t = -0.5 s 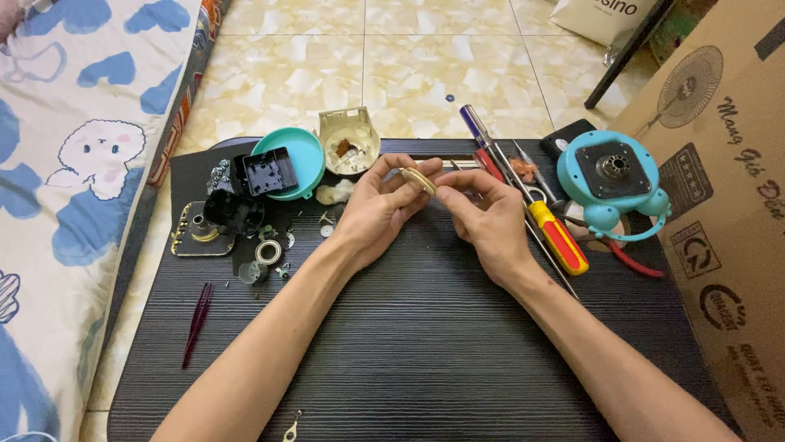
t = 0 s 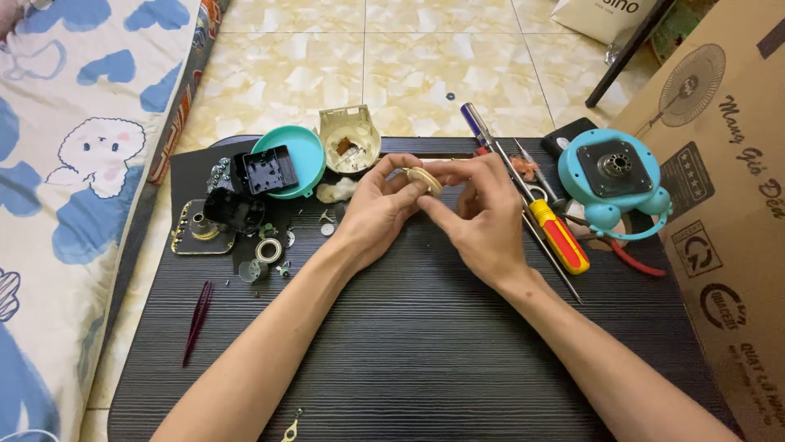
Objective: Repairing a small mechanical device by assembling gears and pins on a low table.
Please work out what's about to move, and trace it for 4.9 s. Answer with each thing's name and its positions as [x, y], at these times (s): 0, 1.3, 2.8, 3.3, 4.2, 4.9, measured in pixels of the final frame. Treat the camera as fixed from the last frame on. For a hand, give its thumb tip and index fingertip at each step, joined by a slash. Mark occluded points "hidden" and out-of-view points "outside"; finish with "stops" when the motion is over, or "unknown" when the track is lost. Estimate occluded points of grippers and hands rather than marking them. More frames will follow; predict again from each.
cream plastic gear disc: [424, 180] [413, 174] [406, 169] [390, 181] hidden hidden
left hand: [427, 181]/[420, 162] [414, 169]/[405, 154] [408, 164]/[400, 151] [390, 172]/[397, 156] [439, 234]/[431, 231] [471, 194]/[461, 186]
right hand: [419, 197]/[432, 164] [494, 154]/[478, 171] [500, 151]/[486, 147] [504, 151]/[468, 153] [528, 146]/[454, 143] [524, 154]/[445, 154]

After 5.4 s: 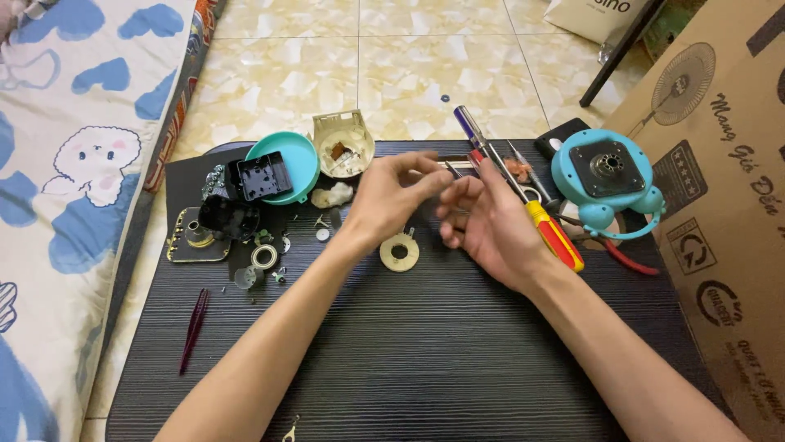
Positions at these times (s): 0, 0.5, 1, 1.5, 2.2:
left hand: [442, 185]/[436, 181] [445, 188]/[439, 177] [484, 178]/[489, 168] [491, 174]/[498, 164] [435, 186]/[436, 178]
right hand: [508, 170]/[456, 155] [492, 185]/[481, 146] [511, 191]/[506, 138] [505, 194]/[503, 173] [512, 179]/[515, 178]

